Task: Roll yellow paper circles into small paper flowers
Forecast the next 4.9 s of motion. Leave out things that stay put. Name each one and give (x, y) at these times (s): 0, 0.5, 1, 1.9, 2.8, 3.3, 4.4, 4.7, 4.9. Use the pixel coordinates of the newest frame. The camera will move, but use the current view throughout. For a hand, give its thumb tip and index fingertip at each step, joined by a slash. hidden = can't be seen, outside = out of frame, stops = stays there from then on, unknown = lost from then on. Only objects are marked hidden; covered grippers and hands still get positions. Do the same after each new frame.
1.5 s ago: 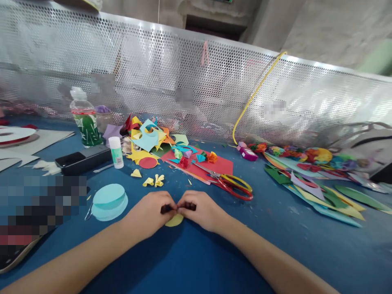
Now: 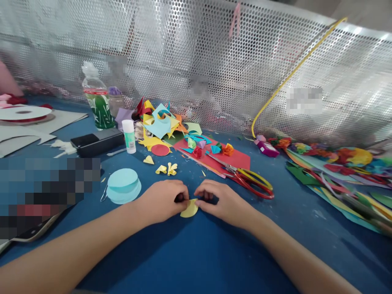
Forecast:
folded yellow paper piece: (190, 208) (192, 205) (194, 193) (193, 199) (200, 192) (198, 196) (196, 202) (197, 191) (195, 199)
left hand: (186, 201)/(186, 204) (194, 195)/(192, 201) (197, 189)/(197, 191) (194, 193)/(198, 195) (198, 191)/(203, 193) (197, 192)/(199, 195) (196, 202)/(190, 201) (194, 182)/(192, 176) (193, 191)/(193, 177)
right hand: (198, 202)/(197, 201) (199, 195)/(197, 198) (201, 189)/(198, 191) (200, 190)/(199, 197) (204, 190)/(202, 191) (203, 194)/(199, 195) (198, 197)/(196, 205) (206, 189)/(202, 193) (203, 191)/(200, 194)

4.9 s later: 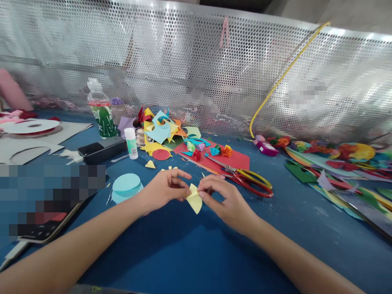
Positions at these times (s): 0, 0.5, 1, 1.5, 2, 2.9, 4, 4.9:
folded yellow paper piece: (195, 199) (192, 218) (194, 220) (195, 220) (197, 219) (197, 220) (196, 221) (195, 210)
left hand: (192, 191)/(192, 179) (190, 208)/(192, 207) (195, 213)/(196, 214) (194, 219)/(194, 212) (198, 217)/(196, 213) (196, 216)/(197, 214) (195, 219)/(195, 217) (194, 203)/(196, 208)
right hand: (202, 191)/(199, 194) (197, 207)/(197, 210) (197, 209)/(195, 211) (198, 209)/(196, 211) (202, 211)/(198, 212) (200, 210)/(199, 212) (207, 206)/(207, 212) (204, 201)/(200, 200)

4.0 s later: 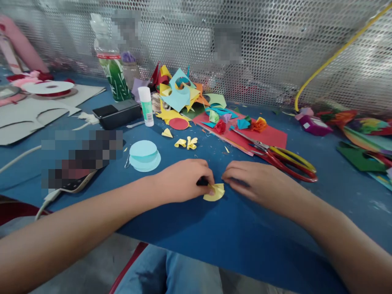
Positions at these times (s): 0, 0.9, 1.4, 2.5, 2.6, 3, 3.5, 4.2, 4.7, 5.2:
folded yellow paper piece: (215, 193) (216, 182) (217, 174) (218, 174) (218, 174) (220, 172) (222, 171) (224, 170) (221, 176) (220, 168)
left hand: (214, 190)/(214, 189) (216, 175)/(216, 180) (216, 172)/(215, 173) (217, 172)/(217, 175) (217, 172)/(218, 175) (217, 171)/(220, 175) (220, 168)/(226, 168) (222, 168)/(229, 170) (220, 174)/(220, 176) (224, 170)/(218, 169)
right hand: (229, 180)/(227, 186) (227, 174)/(223, 173) (222, 170)/(220, 171) (224, 171)/(219, 172) (224, 170)/(219, 173) (226, 169)/(221, 170) (227, 168)/(222, 171) (231, 168)/(224, 171) (226, 174)/(221, 178) (229, 172)/(227, 176)

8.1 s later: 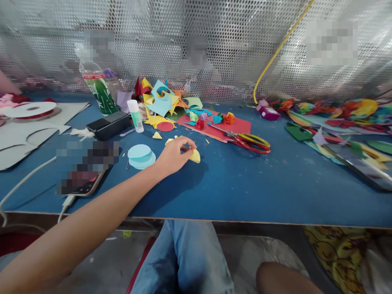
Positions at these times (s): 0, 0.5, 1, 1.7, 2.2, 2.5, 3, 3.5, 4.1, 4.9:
folded yellow paper piece: (195, 156) (191, 156) (193, 152) (197, 145) (200, 146) (199, 150) (202, 156) (195, 155) (196, 154) (201, 147)
left hand: (191, 150)/(195, 150) (191, 150)/(192, 151) (192, 148)/(194, 150) (198, 147)/(199, 145) (197, 147)/(200, 148) (199, 153)/(197, 155) (202, 152)/(200, 148) (195, 153)/(200, 147) (197, 150)/(197, 145) (202, 152)/(194, 146)

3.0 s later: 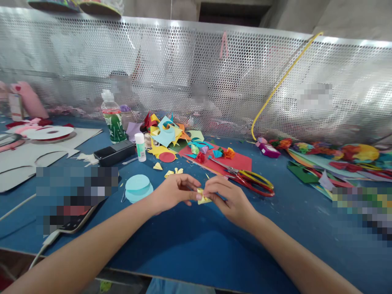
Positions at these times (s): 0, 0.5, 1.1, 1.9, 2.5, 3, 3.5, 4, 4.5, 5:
folded yellow paper piece: (203, 197) (196, 194) (197, 193) (202, 187) (204, 183) (201, 184) (201, 187) stops
left hand: (202, 193)/(201, 187) (196, 192)/(201, 186) (198, 189)/(198, 183) (202, 194)/(194, 186) (200, 189)/(204, 190) (198, 188)/(202, 189) (202, 191)/(203, 192) (200, 190)/(203, 182) (197, 184)/(197, 181) (197, 187)/(207, 189)
right hand: (208, 192)/(203, 196) (198, 190)/(199, 194) (201, 188)/(200, 195) (203, 194)/(202, 190) (207, 188)/(205, 190) (205, 190)/(200, 189) (206, 189)/(205, 193) (206, 188)/(203, 188) stops

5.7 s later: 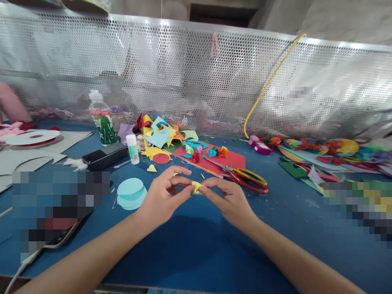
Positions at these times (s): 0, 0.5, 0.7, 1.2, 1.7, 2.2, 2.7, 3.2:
folded yellow paper piece: (197, 188) (196, 191) (196, 191) (196, 192) (197, 193) (195, 201) (195, 212) (203, 189)
left hand: (193, 186)/(190, 175) (189, 189)/(191, 184) (190, 189)/(191, 186) (192, 189)/(194, 190) (192, 191)/(200, 194) (188, 197)/(199, 202) (194, 207)/(193, 211) (199, 195)/(198, 194)
right hand: (202, 189)/(199, 191) (199, 193)/(198, 195) (201, 192)/(199, 195) (200, 194)/(197, 196) (199, 192)/(196, 197) (197, 197)/(195, 201) (195, 210)/(197, 217) (205, 189)/(205, 192)

